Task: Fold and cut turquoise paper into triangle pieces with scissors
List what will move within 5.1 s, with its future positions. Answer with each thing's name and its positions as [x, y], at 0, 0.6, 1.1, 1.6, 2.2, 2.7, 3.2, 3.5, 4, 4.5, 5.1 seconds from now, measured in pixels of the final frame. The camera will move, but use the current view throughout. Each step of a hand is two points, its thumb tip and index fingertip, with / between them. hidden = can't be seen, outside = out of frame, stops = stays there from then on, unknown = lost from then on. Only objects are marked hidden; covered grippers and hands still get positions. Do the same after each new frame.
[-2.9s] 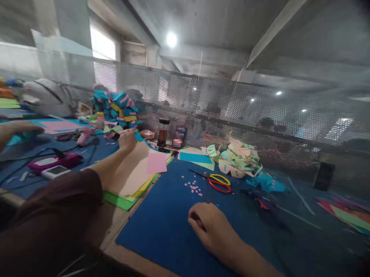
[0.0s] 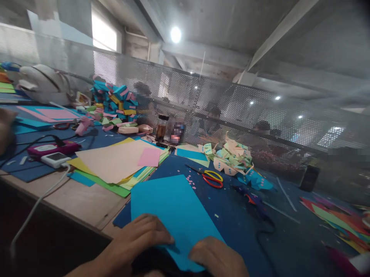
large turquoise paper sheet: [173, 215] [184, 230] [181, 224] [180, 211] [171, 204] [174, 199] stops
left hand: [165, 271]/[174, 243] [146, 247]/[160, 240] [150, 241]/[161, 237] [163, 236]/[175, 224] [176, 249]/[209, 240] [179, 237]/[213, 232] [187, 236]/[211, 228] [193, 235]/[211, 225] [196, 234]/[210, 223] [192, 232]/[212, 221] [189, 235]/[212, 230]

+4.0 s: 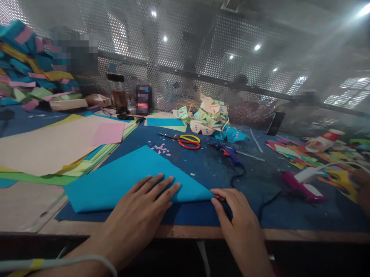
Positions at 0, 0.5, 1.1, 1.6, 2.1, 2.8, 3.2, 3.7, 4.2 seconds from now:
left hand: [167, 201]/[182, 186] [163, 199]/[183, 184] [161, 203]/[185, 191] [174, 210]/[188, 190] [175, 220]/[192, 201] [177, 221]/[191, 198] stops
right hand: [217, 199]/[211, 194] [219, 196]/[212, 193] [218, 197]/[213, 193] [218, 197]/[213, 193] [218, 197]/[213, 193] [218, 197]/[213, 192] [219, 196]/[215, 192] [227, 195]/[219, 188] [223, 195]/[218, 189]

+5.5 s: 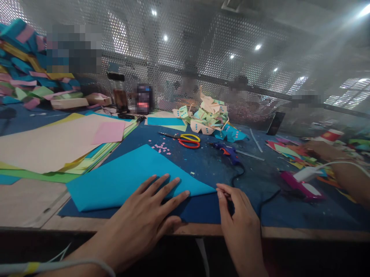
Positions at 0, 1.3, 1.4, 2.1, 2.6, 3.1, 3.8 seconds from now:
left hand: [180, 220]/[191, 194] [180, 220]/[190, 195] [180, 220]/[190, 195] [180, 222]/[188, 194] [180, 222]/[189, 194] [181, 223]/[191, 197] [173, 224]/[183, 201]
right hand: [221, 194]/[217, 188] [221, 194]/[217, 189] [221, 194]/[217, 188] [192, 212]/[183, 198] [207, 211]/[197, 198] [214, 206]/[207, 197] [199, 205]/[190, 198]

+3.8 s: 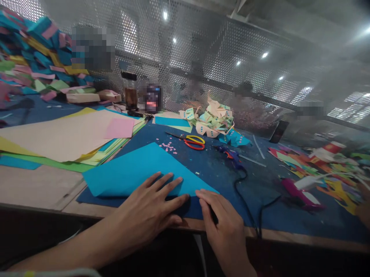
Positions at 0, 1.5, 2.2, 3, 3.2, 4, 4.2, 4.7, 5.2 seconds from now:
large turquoise paper sheet: [147, 169] [148, 176] [150, 170] [151, 181] [150, 180] [148, 177] stops
left hand: [178, 219]/[188, 198] [90, 230]/[114, 204] [131, 233]/[155, 196] [158, 164]/[164, 164] [159, 163]/[164, 160] [155, 152]/[157, 142] [156, 154]/[153, 143] [155, 153]/[153, 148] [154, 151]/[152, 153]
right hand: [204, 202]/[196, 195] [203, 204]/[196, 195] [166, 211]/[158, 200] [207, 255]/[199, 229] [185, 196]/[184, 190] [168, 167]/[167, 152] stops

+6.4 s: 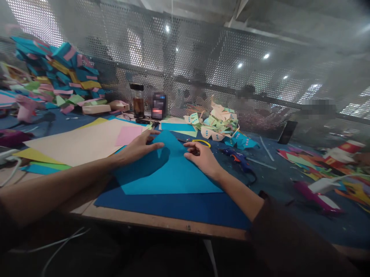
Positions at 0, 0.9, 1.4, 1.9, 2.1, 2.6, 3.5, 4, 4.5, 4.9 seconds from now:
large turquoise paper sheet: [166, 168] [183, 146] [186, 134] [180, 129] [175, 153] [181, 152] [177, 148] [178, 148] [180, 150] [181, 150]
left hand: [163, 144]/[161, 133] [161, 148]/[148, 150] [160, 141]/[157, 140] [160, 127]/[160, 123] [158, 149]/[158, 146] unknown
right hand: [184, 155]/[183, 146] [202, 138]/[202, 135] [207, 130]/[209, 136] [213, 131]/[209, 128] [203, 153]/[195, 151] [200, 163]/[193, 163] [195, 158]/[205, 165] stops

